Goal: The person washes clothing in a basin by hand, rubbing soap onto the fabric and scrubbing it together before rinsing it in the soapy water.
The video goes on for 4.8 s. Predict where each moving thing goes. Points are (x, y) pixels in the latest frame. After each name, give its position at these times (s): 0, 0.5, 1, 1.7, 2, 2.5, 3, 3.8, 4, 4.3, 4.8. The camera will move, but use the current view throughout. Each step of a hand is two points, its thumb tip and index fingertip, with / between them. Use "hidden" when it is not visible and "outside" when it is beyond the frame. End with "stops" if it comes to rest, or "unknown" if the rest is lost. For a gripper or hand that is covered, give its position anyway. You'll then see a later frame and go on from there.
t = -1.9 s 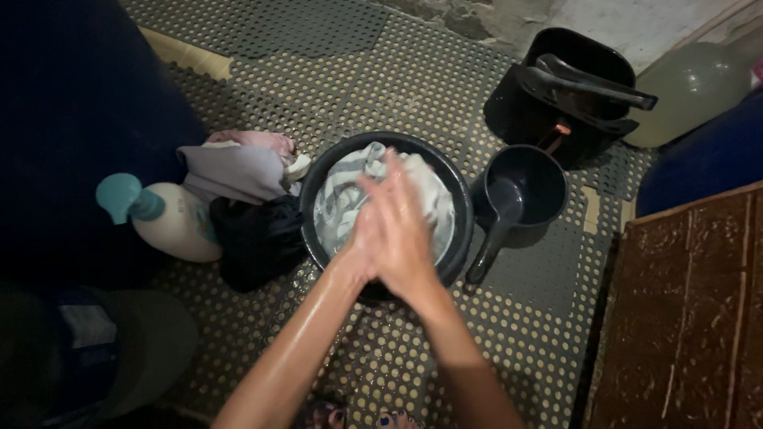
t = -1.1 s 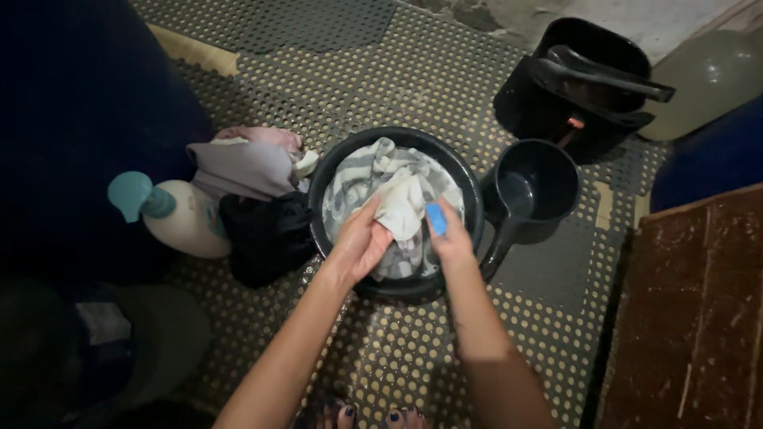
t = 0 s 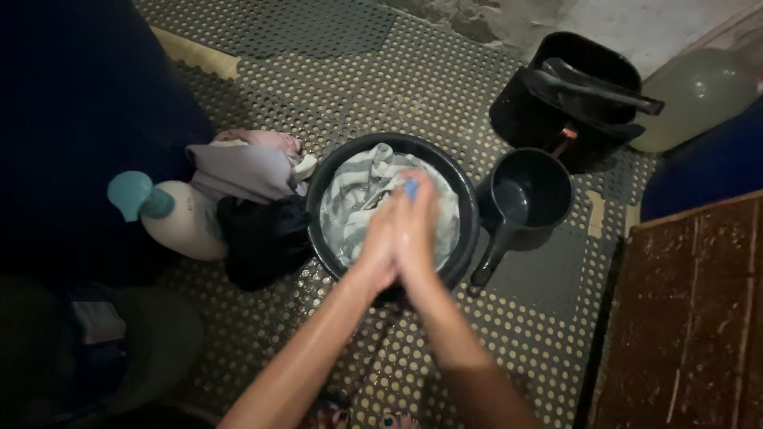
grey and white striped garment: (376, 197) (388, 205) (392, 211) (394, 214) (392, 198) (393, 207) (394, 211) (401, 193) (396, 210) (382, 194) (390, 202)
blue soap bar: (410, 189) (425, 184) (397, 182) stops
left hand: (403, 201)/(419, 192) (393, 196)/(388, 201) (357, 174)/(375, 184) (405, 171)/(425, 194) (349, 138)/(390, 159) (381, 172)/(398, 182) (379, 154)/(379, 159) (381, 174)/(391, 191) (385, 166)/(405, 207) (334, 119)/(357, 126) (373, 188)/(389, 186)
right hand: (408, 188)/(413, 175) (450, 141)/(434, 154) (427, 189)/(406, 186) (426, 163)/(431, 184) (428, 178)/(418, 163) (377, 174)/(386, 190) (400, 192)/(398, 175) (364, 204)/(376, 224) (397, 154)/(408, 168) (395, 212)/(397, 206) (383, 179)/(394, 180)

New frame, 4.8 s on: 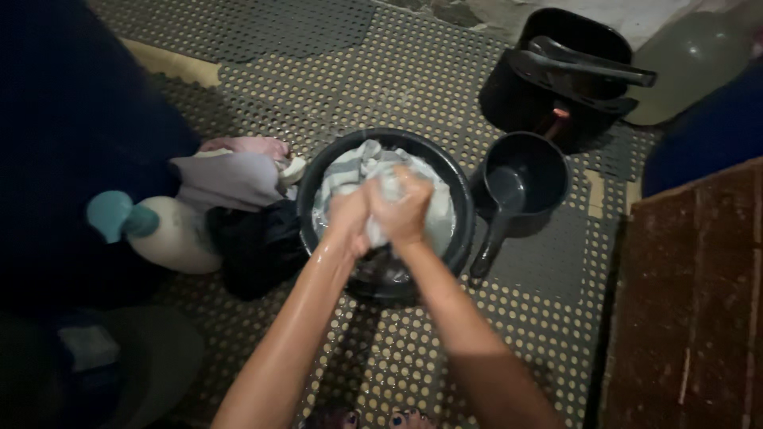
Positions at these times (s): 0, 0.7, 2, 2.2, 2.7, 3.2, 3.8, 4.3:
grey and white striped garment: (379, 203) (382, 214) (368, 198) (380, 202) (383, 197) (393, 211) (384, 213) (380, 190)
left hand: (363, 189)/(379, 187) (374, 147)/(369, 168) (326, 117)/(348, 111) (310, 151)/(348, 150) (379, 187)/(390, 197) (388, 234)/(379, 222) (357, 217)/(375, 218) (357, 184)/(377, 190)
right hand: (367, 181)/(378, 181) (384, 197)/(374, 168) (368, 215)/(381, 171) (411, 205)/(420, 162) (370, 192)/(383, 202) (413, 226)/(431, 223) (412, 206)/(423, 182) (337, 208)/(349, 198)

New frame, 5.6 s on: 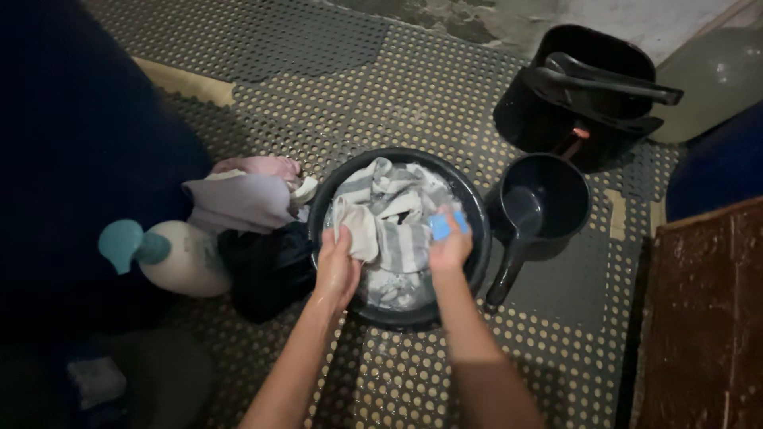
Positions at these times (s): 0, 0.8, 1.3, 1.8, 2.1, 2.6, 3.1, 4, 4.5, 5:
grey and white striped garment: (389, 226) (379, 225) (378, 228) (390, 224) (397, 233) (384, 224) (389, 217) (398, 241) (389, 236) (397, 237)
blue soap bar: (446, 224) hidden hidden (422, 228) (409, 232) (383, 241) (354, 251) (405, 221) stops
left hand: (343, 227)/(350, 220) (386, 221)/(406, 211) (384, 228)/(402, 217) (384, 223)/(402, 219) (400, 225)/(401, 223) (354, 214)/(383, 224) (371, 223)/(396, 226) (385, 227)/(399, 228) (391, 226)/(409, 230) (404, 221)/(425, 239)
right hand: (446, 210)/(456, 203) (397, 175)/(392, 153) (389, 220)/(388, 193) (397, 226)/(414, 203) (415, 225)/(412, 217) (398, 229)/(400, 233) (346, 236)/(348, 228) (428, 208)/(422, 202) (394, 209)/(398, 227) (425, 214)/(417, 219)

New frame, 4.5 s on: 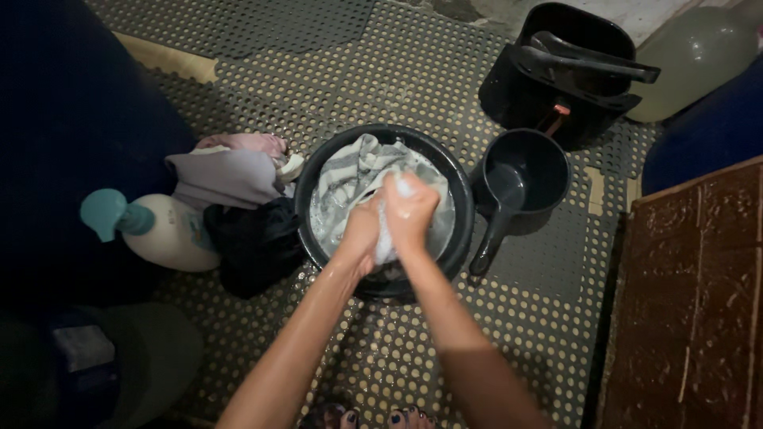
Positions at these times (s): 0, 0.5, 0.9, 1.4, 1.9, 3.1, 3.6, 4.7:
left hand: (381, 195)/(399, 200) (394, 185)/(415, 205) (379, 181)/(400, 195) (388, 191)/(408, 207) (360, 178)/(376, 182) (360, 153)/(374, 159) (370, 181)/(383, 181) (332, 138)/(356, 152)
right hand: (384, 172)/(389, 191) (415, 180)/(407, 185) (384, 196)/(380, 209) (403, 176)/(408, 183) (399, 207)/(402, 190) (385, 218)/(392, 196) (367, 159)/(374, 171) (406, 225)/(413, 204)

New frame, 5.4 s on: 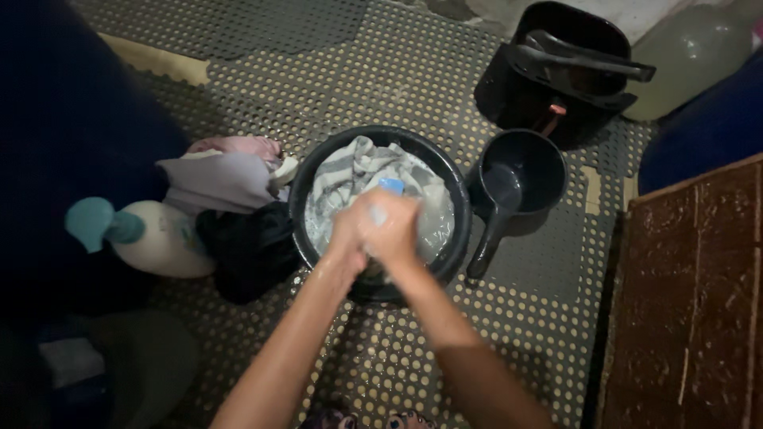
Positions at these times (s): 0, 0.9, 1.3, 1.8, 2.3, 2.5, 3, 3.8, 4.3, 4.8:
grey and white striped garment: (376, 193) (378, 206) (371, 199) (372, 200) (373, 210) (375, 212) (378, 202) (379, 215) (375, 195) (365, 193)
blue soap bar: (392, 186) (392, 186) (392, 186) (392, 186) (392, 186) (392, 186) (392, 186) (381, 200) (375, 207) hidden
left hand: (371, 194)/(384, 198) (387, 253)/(376, 246) (351, 216)/(368, 221) (376, 213)/(388, 216) (353, 183)/(388, 197) (375, 194)/(377, 197) (375, 203)/(388, 207) (348, 219)/(363, 218) (371, 194)/(395, 200) (378, 213)/(401, 206)
right hand: (360, 205)/(366, 200) (393, 239)/(406, 226) (326, 229)/(339, 230) (367, 203)/(373, 207) (398, 188)/(386, 175) (386, 200)/(380, 192) (366, 191)/(373, 213) (423, 215)/(433, 202) (376, 206)/(382, 181) (398, 171)/(404, 155)

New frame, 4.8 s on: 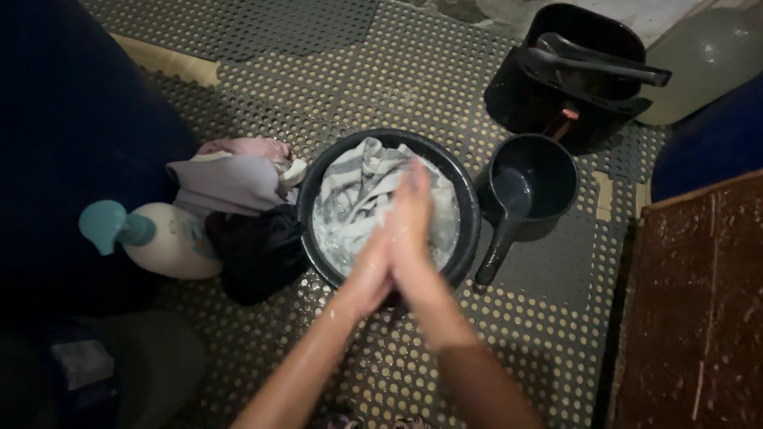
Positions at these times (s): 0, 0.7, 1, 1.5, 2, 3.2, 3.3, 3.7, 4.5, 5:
grey and white striped garment: (372, 200) (384, 215) (386, 208) (382, 194) (364, 207) (372, 212) (379, 216) (367, 208) (370, 210) (372, 214)
left hand: (384, 220)/(408, 214) (383, 212)/(384, 207) (367, 185)/(392, 197) (362, 180)/(383, 189) (298, 144)/(323, 142) (378, 195)/(395, 200) (378, 202)/(392, 212) (324, 148)/(353, 160) (376, 202)/(388, 208) (375, 258)/(376, 245)
right hand: (406, 178)/(411, 162) (400, 150)/(409, 141) (408, 194)/(396, 187) (369, 174)/(380, 182) (401, 199)/(390, 190) (382, 166)/(393, 183) (384, 163)/(396, 182) (376, 201)/(376, 184) (358, 229)/(369, 213) (397, 259)/(401, 251)

